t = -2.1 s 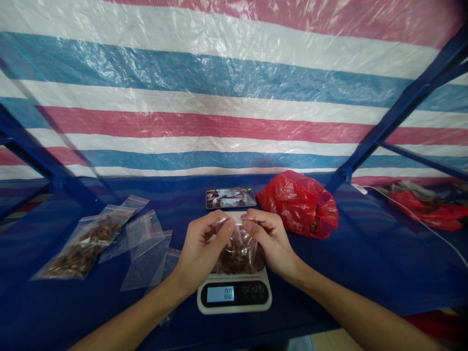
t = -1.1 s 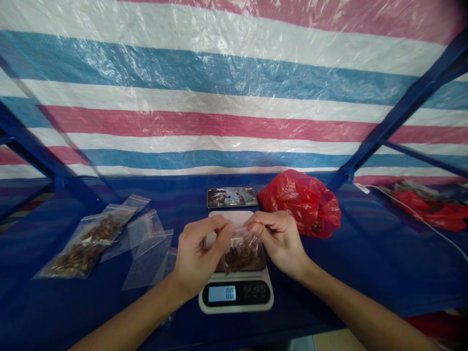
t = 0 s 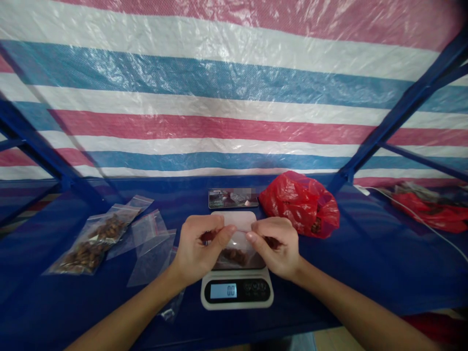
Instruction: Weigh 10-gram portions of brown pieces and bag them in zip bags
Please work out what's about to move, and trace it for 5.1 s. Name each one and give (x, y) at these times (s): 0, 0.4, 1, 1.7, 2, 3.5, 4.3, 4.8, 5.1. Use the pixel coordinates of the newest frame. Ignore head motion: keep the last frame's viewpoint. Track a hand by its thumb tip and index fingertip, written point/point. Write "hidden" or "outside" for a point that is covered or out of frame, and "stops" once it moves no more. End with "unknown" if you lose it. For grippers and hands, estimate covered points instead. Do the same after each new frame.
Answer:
zip bag filled with brown pieces: (236, 249) (234, 249) (234, 253) (213, 201) (159, 169) (116, 222) stops
small clear plastic cup: hidden hidden hidden (274, 230) (274, 230) (272, 227) (249, 217) (263, 220) (265, 223)
left hand: (235, 224)/(213, 249) (229, 223)/(215, 251) (239, 233)/(216, 252) (224, 205)/(222, 198) (180, 173)/(171, 166) (182, 193)/(187, 196) (189, 207)/(194, 213) stops
right hand: (243, 235)/(267, 256) (248, 230)/(268, 249) (241, 239)/(247, 249) (282, 190)/(273, 200) (286, 177)/(278, 185) (275, 236)/(270, 223) (252, 223)/(243, 213) (268, 224)/(264, 218) (265, 230)/(261, 222)

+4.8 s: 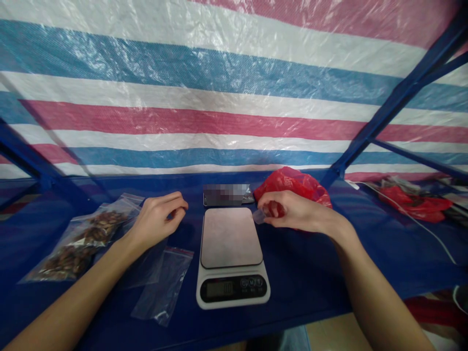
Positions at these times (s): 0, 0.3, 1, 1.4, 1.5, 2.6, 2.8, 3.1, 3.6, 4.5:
right hand: (264, 220)/(260, 214) (261, 226)/(258, 218) (284, 200)/(271, 200) (284, 196)/(269, 193) (283, 196)/(268, 193) (283, 188)/(284, 197) (287, 184)/(284, 192) (291, 180)/(285, 182) (283, 189)/(281, 195) (281, 198)/(273, 203)

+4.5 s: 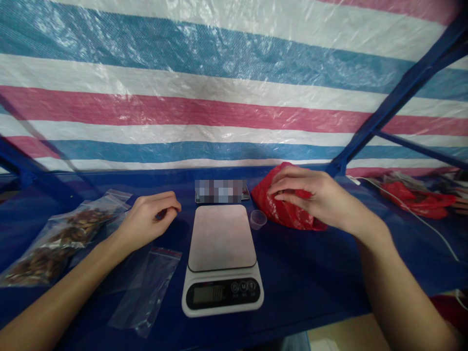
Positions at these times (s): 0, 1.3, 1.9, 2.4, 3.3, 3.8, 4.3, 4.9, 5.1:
left hand: (174, 205)/(179, 214) (175, 207)/(180, 216) (176, 208)/(180, 217) (174, 206)/(180, 215) (180, 210)/(186, 220) stops
right hand: (277, 195)/(269, 200) (260, 218)/(254, 220) (265, 215)/(264, 220) (279, 264)/(268, 253) (277, 193)/(275, 195) (278, 196)/(267, 198) (281, 196)/(269, 199) (283, 184)/(284, 194) (284, 179)/(279, 183)

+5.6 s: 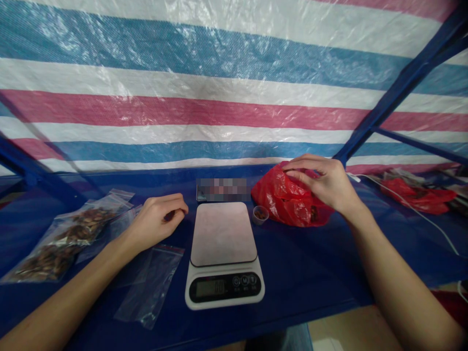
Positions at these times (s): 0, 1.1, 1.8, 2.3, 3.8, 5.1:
right hand: (289, 172)/(283, 172) (310, 165)/(303, 165) (261, 215)/(256, 221) (261, 213)/(256, 218) (259, 210)/(256, 215) (289, 244)/(291, 242)

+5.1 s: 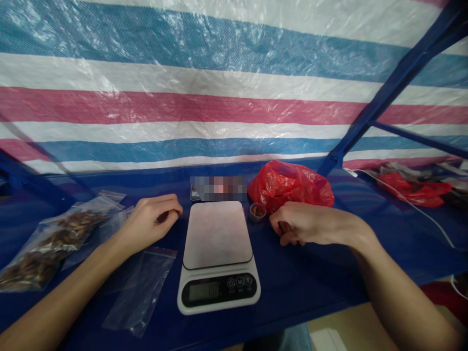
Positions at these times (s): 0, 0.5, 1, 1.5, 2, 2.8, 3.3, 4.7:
right hand: (285, 242)/(287, 240) (259, 211)/(251, 212) (291, 189)/(281, 193) (280, 190)/(267, 191) (278, 187)/(272, 190) (277, 186)/(271, 190) (281, 175)/(279, 182) (291, 173)/(283, 178)

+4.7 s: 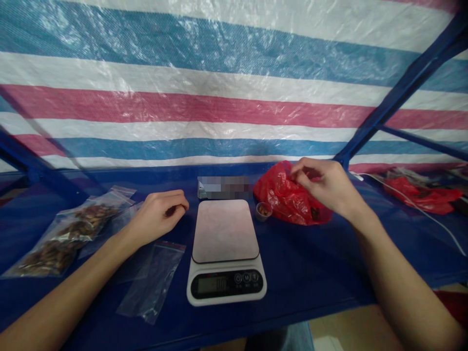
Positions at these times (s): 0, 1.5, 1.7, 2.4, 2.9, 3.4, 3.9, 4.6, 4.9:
right hand: (298, 174)/(290, 178) (285, 186)/(275, 189) (284, 185)/(273, 189) (284, 184)/(275, 187) (288, 179)/(288, 180) (292, 175)/(293, 173) (278, 190)/(276, 187) (271, 199)/(265, 199) (276, 192)/(274, 194)

